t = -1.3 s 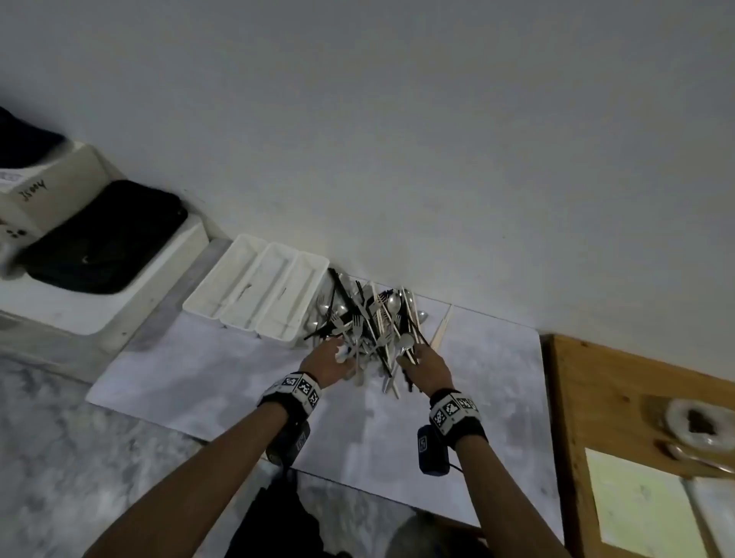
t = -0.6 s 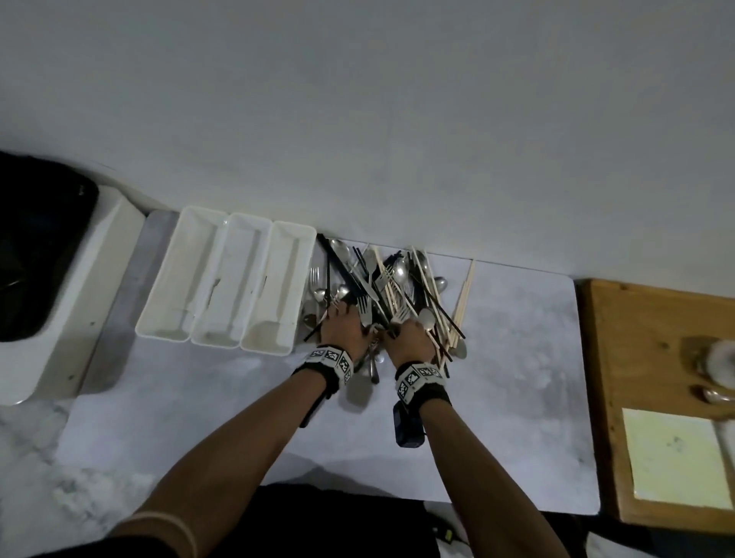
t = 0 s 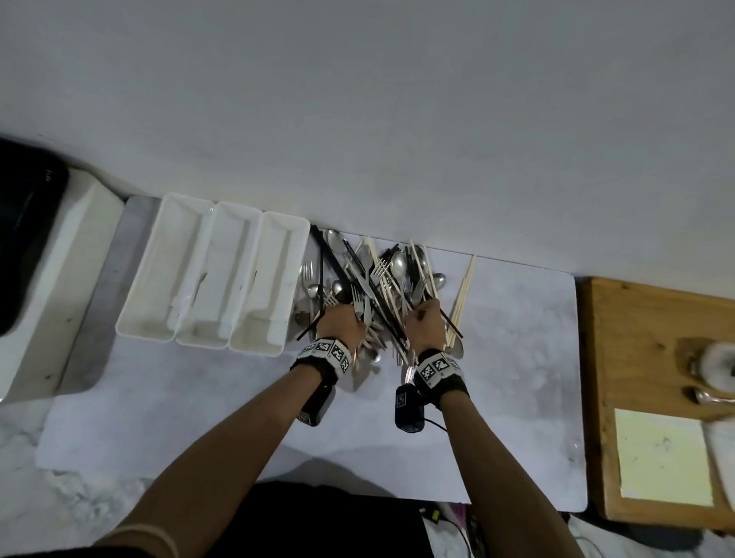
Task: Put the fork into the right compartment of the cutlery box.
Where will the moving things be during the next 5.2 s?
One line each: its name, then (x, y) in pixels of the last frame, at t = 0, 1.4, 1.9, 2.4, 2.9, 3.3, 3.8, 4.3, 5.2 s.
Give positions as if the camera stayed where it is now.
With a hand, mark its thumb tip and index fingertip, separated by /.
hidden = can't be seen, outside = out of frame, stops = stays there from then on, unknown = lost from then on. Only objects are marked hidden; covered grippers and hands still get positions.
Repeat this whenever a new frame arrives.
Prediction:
pair of metal forks: (345, 301) (312, 349) (310, 308) (219, 270) (238, 265) (249, 270) (254, 268) (275, 281) (275, 281)
metal fork: hidden (397, 302) (401, 294) (314, 262) (274, 285) (275, 286) (275, 284) (284, 281) (284, 281)
left hand: (362, 323)/(356, 326) (314, 368)/(307, 371) (307, 328)/(304, 339) (203, 295)/(199, 302) (225, 301)/(222, 298) (240, 302)/(243, 295) (251, 295)/(248, 287) (262, 295)/(266, 272) (321, 326)/(312, 312)
right hand: (413, 314)/(417, 312) (385, 331)/(391, 339) (396, 298)/(392, 310) (318, 272)/(321, 279) (281, 296)/(268, 301) (270, 295)/(264, 295) (278, 297)/(273, 292) (308, 292)/(304, 279) (408, 323)/(411, 318)

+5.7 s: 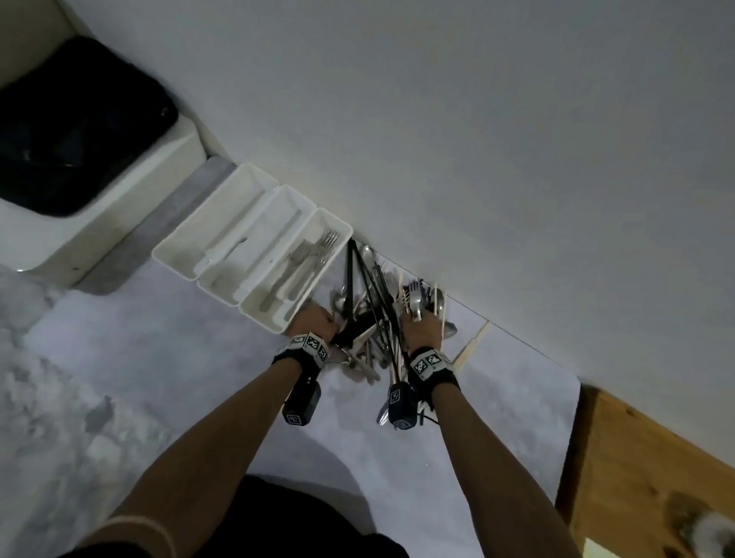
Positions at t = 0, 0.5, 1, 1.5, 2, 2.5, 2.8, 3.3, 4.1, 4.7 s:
metal fork: (334, 308) (326, 308) (325, 300) (341, 283) (293, 250) (280, 262) (280, 268) (292, 262) hidden hidden
bunch of metal forks: (416, 301) (404, 291) (402, 289) (438, 264) (346, 256) (309, 256) (303, 261) stops
left hand: (339, 320)/(328, 332) (328, 332)/(323, 331) (327, 318)/(324, 321) (339, 302)/(338, 308) (290, 270)/(293, 277) (258, 269)/(281, 271) (269, 269)/(283, 270) (290, 269)/(300, 267) (374, 342)/(377, 340) (408, 332)/(403, 326)
right hand: (406, 313)/(409, 321) (395, 298)/(409, 302) (398, 302)/(403, 303) (440, 285)/(441, 283) (342, 271)/(336, 278) (302, 273)/(305, 276) (303, 277)/(311, 273) (343, 303)/(337, 294) (417, 358)/(419, 351) (428, 357)/(423, 355)

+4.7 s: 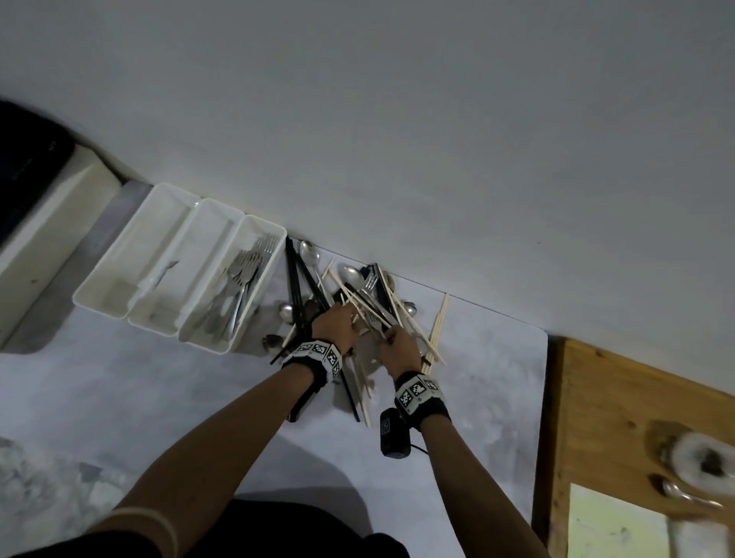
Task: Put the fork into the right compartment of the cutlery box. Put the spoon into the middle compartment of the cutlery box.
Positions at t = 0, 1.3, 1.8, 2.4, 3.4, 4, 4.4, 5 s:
metal fork: hidden (311, 302) (269, 309) (181, 279) hidden hidden hidden hidden
metal fork: (373, 293) (368, 323) (334, 308) (239, 287) hidden hidden hidden hidden
bunch of metal spoons: hidden hidden hidden hidden (287, 321) (307, 320) stops
left hand: (360, 324)/(356, 317) (313, 316)/(305, 334) (263, 322)/(259, 337) (177, 300)/(181, 311) (283, 331)/(288, 325) (313, 329)/(306, 319) (308, 317)/(303, 315) (313, 309)/(302, 306)
right hand: (385, 344)/(381, 342) (373, 341)/(366, 343) (335, 332)/(331, 328) (236, 303)/(237, 291) (367, 383)/(376, 370) (400, 325)/(410, 319) (400, 304)/(400, 308) (418, 301)/(415, 300)

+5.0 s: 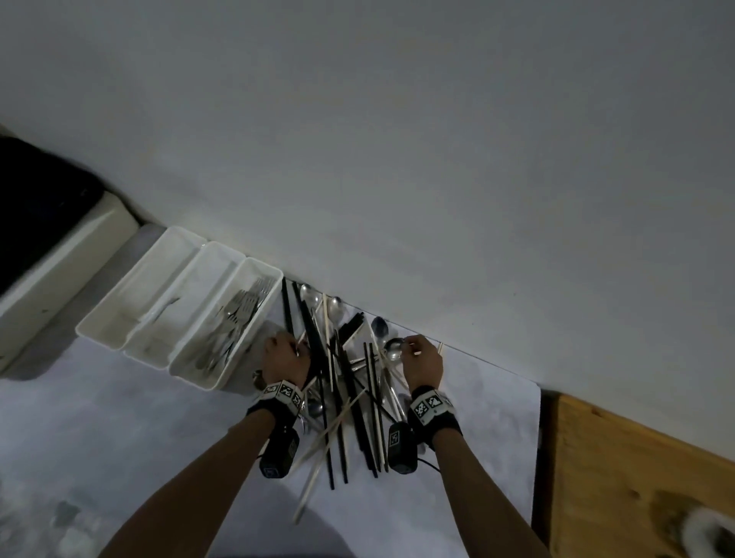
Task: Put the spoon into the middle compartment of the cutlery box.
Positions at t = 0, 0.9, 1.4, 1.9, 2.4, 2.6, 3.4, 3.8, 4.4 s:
bunch of metal spoons: (299, 359) (277, 377) (282, 383) (274, 374) (200, 314) (169, 286) (190, 312) stops
bunch of metal spoons: (395, 357) (384, 336) (363, 385) (335, 371) (267, 314) (231, 293) (205, 321) (201, 319) (195, 315)
left hand: (302, 349)/(293, 346) (271, 387)/(248, 379) (272, 370)/(274, 375) (248, 363)/(255, 360) (164, 288)/(172, 290) (131, 252)/(135, 258) (166, 279)/(181, 271) (200, 292)/(212, 273) (285, 402)/(275, 379)
right hand: (406, 347)/(402, 345) (412, 326)/(405, 318) (382, 362)/(373, 360) (349, 338)/(346, 342) (278, 281)/(278, 288) (239, 256)/(242, 268) (204, 298)/(202, 291) (244, 317)/(241, 305) (368, 407)/(363, 396)

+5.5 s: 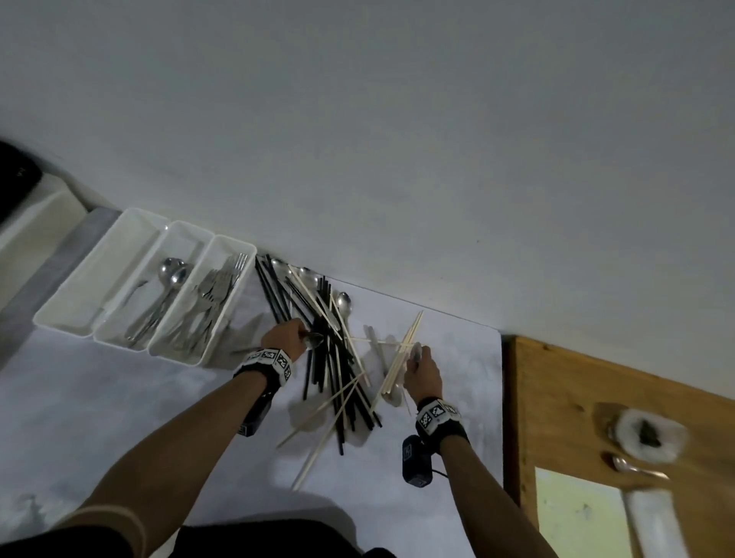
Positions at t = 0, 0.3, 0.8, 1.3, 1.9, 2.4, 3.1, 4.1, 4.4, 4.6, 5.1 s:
pair of metal spoons: (308, 342) (307, 355) (310, 364) (294, 333) (107, 269) (108, 266) (145, 285) (147, 289) hidden hidden hidden
pair of metal spoons: (415, 359) (404, 386) (421, 368) (385, 295) (215, 252) (153, 291) (158, 300) (158, 300) hidden hidden hidden
pair of long metal spoons: (342, 307) (342, 307) (342, 307) (342, 307) (342, 307) (342, 307) (342, 307) (329, 298) (345, 305) (341, 307) (344, 312)
metal spoon: hidden hidden hidden hidden hidden hidden (277, 273) (277, 273) (277, 273) (277, 273) (260, 284)
left hand: (305, 341)/(302, 336) (303, 337)/(299, 340) (315, 350)/(307, 347) (300, 320)/(298, 324) (112, 253)/(113, 257) (114, 256)/(113, 258) (155, 286)/(164, 266) (267, 297)/(264, 290) (284, 298)/(283, 297) (299, 293)/(299, 290) (288, 306)/(271, 292)
right hand: (412, 362)/(415, 357) (390, 397)/(407, 400) (414, 368)/(422, 377) (387, 294)/(386, 301) (206, 245)/(210, 253) (158, 270)/(150, 283) (205, 300)/(220, 278) (323, 303)/(319, 301) (321, 316)/(328, 312) (334, 307)/(338, 306) (348, 302)/(350, 308)

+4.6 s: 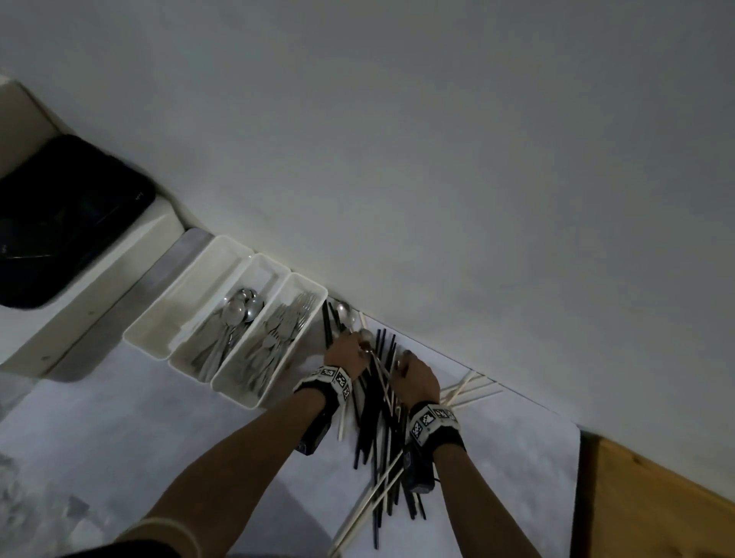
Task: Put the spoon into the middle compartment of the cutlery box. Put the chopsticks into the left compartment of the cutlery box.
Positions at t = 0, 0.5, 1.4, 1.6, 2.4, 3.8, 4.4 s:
pair of long metal spoons: (402, 366) (403, 370) (365, 351) (372, 337) (238, 320) (233, 324) (233, 324)
metal spoon: (343, 318) (325, 328) (328, 316) (311, 309) (202, 319) (229, 315) (229, 315)
left hand: (363, 349)/(363, 343) (348, 356)/(334, 338) (321, 344)/(321, 351) (295, 345)/(300, 347) (167, 345)/(169, 344) (333, 397)/(327, 372) (383, 396)/(358, 367)
right hand: (396, 369)/(401, 367) (411, 364)/(412, 370) (373, 371)/(378, 372) (372, 352)/(378, 360) (226, 326)/(216, 328) (408, 434)/(428, 418) (464, 431)/(521, 443)

